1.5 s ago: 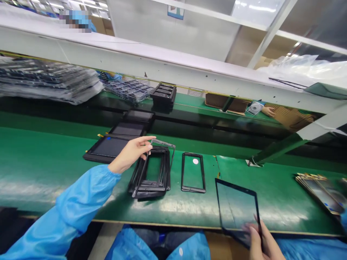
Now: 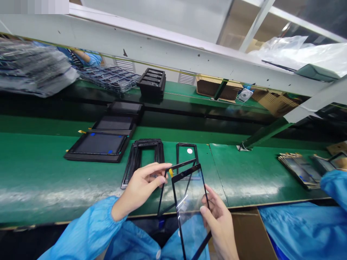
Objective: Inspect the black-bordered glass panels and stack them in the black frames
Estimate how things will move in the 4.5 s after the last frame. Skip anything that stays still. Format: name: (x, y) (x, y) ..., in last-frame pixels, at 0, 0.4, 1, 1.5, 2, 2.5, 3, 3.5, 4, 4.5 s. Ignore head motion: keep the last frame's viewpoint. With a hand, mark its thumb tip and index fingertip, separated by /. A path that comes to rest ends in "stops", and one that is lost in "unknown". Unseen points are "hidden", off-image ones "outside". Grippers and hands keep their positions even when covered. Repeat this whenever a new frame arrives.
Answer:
black-bordered glass panel: (192, 212) (193, 213) (189, 202) (185, 198) (184, 194) (189, 200) (198, 208) (194, 206) (187, 204) (188, 203)
black plastic frame: (178, 189) (180, 187) (184, 199) (184, 203) (183, 200) (180, 205) (182, 213) (182, 208) (185, 208) (184, 210)
left hand: (166, 177)/(171, 166) (167, 177)/(172, 167) (171, 178)/(172, 165) (171, 176)/(172, 163) (173, 179)/(173, 167) (170, 182)/(170, 172) (173, 179)/(170, 169) (174, 182)/(170, 167) (174, 186)/(175, 173) (174, 188)/(175, 175)
right hand: (202, 203)/(205, 186) (202, 203)/(205, 187) (197, 203)/(205, 188) (194, 202)/(201, 187) (197, 200)/(206, 184) (208, 180)/(203, 174) (202, 202)/(194, 193) (201, 190)/(197, 191) (203, 196)/(204, 203) (205, 198)/(206, 204)

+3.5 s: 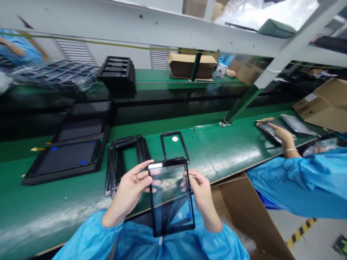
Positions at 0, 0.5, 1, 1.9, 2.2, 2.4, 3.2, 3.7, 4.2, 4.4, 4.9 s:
black-bordered glass panel: (171, 196) (174, 196) (173, 197) (170, 203) (169, 204) (170, 202) (173, 209) (166, 195) (165, 194) (165, 193) (164, 192)
black plastic frame: (171, 196) (174, 196) (173, 197) (170, 203) (169, 204) (170, 202) (173, 209) (166, 195) (165, 194) (165, 193) (164, 192)
left hand: (157, 175)/(153, 161) (157, 180)/(158, 166) (157, 181)/(158, 167) (156, 184)/(154, 171) (157, 181)/(156, 170) (156, 180)/(155, 170) (164, 199)/(170, 177) (145, 182)/(143, 168) (144, 181)/(140, 169) (144, 181)/(141, 168) (143, 175)/(138, 163)
right hand: (186, 175)/(184, 176) (190, 180)/(193, 184) (191, 181)/(194, 186) (188, 168)/(184, 169) (187, 166)/(185, 168) (190, 167)/(185, 166) (168, 186)/(167, 173) (200, 170)/(194, 177) (200, 170)/(195, 178) (200, 170)/(195, 178) (201, 176)/(194, 168)

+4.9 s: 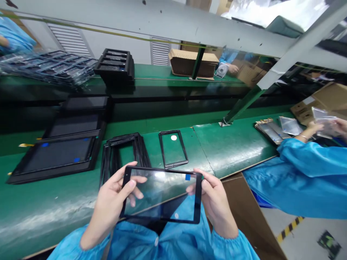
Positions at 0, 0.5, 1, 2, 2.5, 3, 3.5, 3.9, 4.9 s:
black-bordered glass panel: (162, 194) (165, 195) (163, 195) (164, 196) (170, 203) (169, 206) (162, 203) (163, 206) (172, 198)
black plastic frame: (162, 194) (164, 192) (163, 193) (164, 196) (170, 203) (169, 206) (162, 203) (163, 206) (172, 198)
left hand: (140, 176)/(134, 163) (142, 176)/(137, 162) (143, 178)/(133, 162) (141, 179)/(134, 171) (157, 187)/(165, 180) (163, 191)/(175, 181) (157, 180)/(164, 172) (155, 182)/(162, 180) (154, 180)/(157, 163)
right hand: (201, 179)/(194, 170) (198, 172)/(197, 166) (202, 174)/(198, 168) (200, 177)/(198, 174) (193, 181)/(192, 178) (183, 182)/(180, 179) (191, 167)/(180, 172) (191, 170)/(182, 177) (200, 177)/(197, 176)

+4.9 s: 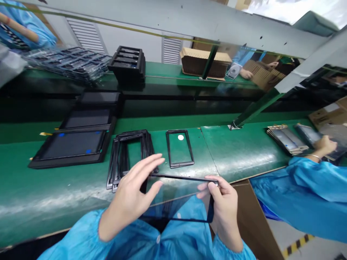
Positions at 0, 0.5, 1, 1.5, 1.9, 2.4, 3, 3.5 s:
black-bordered glass panel: (178, 199) (184, 180) (184, 181) (185, 179) (182, 183) (176, 195) (188, 184) (188, 187)
black plastic frame: (178, 199) (184, 180) (184, 181) (185, 179) (182, 183) (176, 195) (188, 184) (188, 187)
left hand: (161, 179)/(165, 161) (170, 174)/(172, 171) (167, 188)/(172, 171) (165, 211)/(172, 171) (168, 203)/(173, 166) (168, 181)/(172, 158) (150, 175)/(160, 167) (150, 177)/(159, 167)
right hand: (208, 180)/(204, 178) (225, 180)/(209, 160) (191, 177)/(202, 159) (192, 176)/(202, 160) (189, 178)/(198, 161) (184, 185)/(193, 167) (190, 191)/(188, 181) (189, 193)/(188, 183)

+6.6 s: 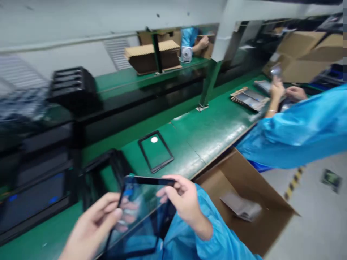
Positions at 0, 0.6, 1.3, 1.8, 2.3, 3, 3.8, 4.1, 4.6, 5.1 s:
black-bordered glass panel: (142, 218) outside outside outside outside (15, 174) stops
black plastic frame: (142, 218) outside outside outside outside (15, 174) stops
black-bordered glass panel: hidden hidden hidden hidden (204, 138) (204, 138) (203, 143) (197, 161) (156, 210) (148, 213)
black plastic frame: hidden (104, 186) (104, 186) (104, 186) (104, 186) (102, 186) (129, 197) (137, 191) (141, 201) (137, 203)
left hand: (122, 208)/(127, 202) (109, 216)/(122, 195) (80, 243)/(97, 200) outside/(17, 240) (39, 171)/(35, 167) (84, 164)/(82, 165) (107, 182)/(108, 168) (119, 179)/(120, 165) (117, 195)/(120, 179) (114, 201)/(114, 186)
right hand: (160, 187)/(157, 178) (147, 200)/(147, 190) (131, 208)/(135, 196) (148, 188)/(152, 171) (163, 177)/(164, 171) (160, 180)/(158, 178) (197, 149)/(201, 139) (207, 169)/(199, 162) (172, 187)/(174, 170) (166, 189)/(169, 172)

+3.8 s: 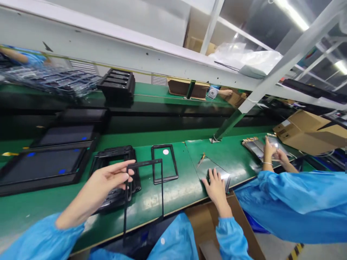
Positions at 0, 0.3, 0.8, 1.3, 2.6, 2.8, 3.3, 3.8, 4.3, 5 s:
black-bordered glass panel: (213, 175) (204, 190) (168, 220) (161, 220) (147, 211) (145, 211) (138, 230) (139, 228) (138, 216) (136, 215)
black plastic frame: (144, 196) (149, 195) (154, 205) (151, 206) (157, 212) (156, 211) (149, 232) (151, 228) (147, 216) (145, 218)
left hand: (133, 174)/(133, 162) (141, 176)/(142, 164) (139, 190)/(143, 177) (136, 194)/(140, 180) (136, 189)/(138, 175) (136, 193)/(139, 179) (131, 206)/(135, 191) (138, 213)/(146, 189) (125, 200)/(127, 188) (122, 196)/(122, 180)
right hand: (204, 178)/(209, 170) (209, 203)/(202, 192) (180, 206)/(184, 189) (175, 204)/(180, 189) (169, 207)/(176, 189) (171, 205)/(178, 187) (172, 189)/(169, 188) (159, 196)/(160, 188) (183, 190)/(177, 199) (179, 197)/(177, 192)

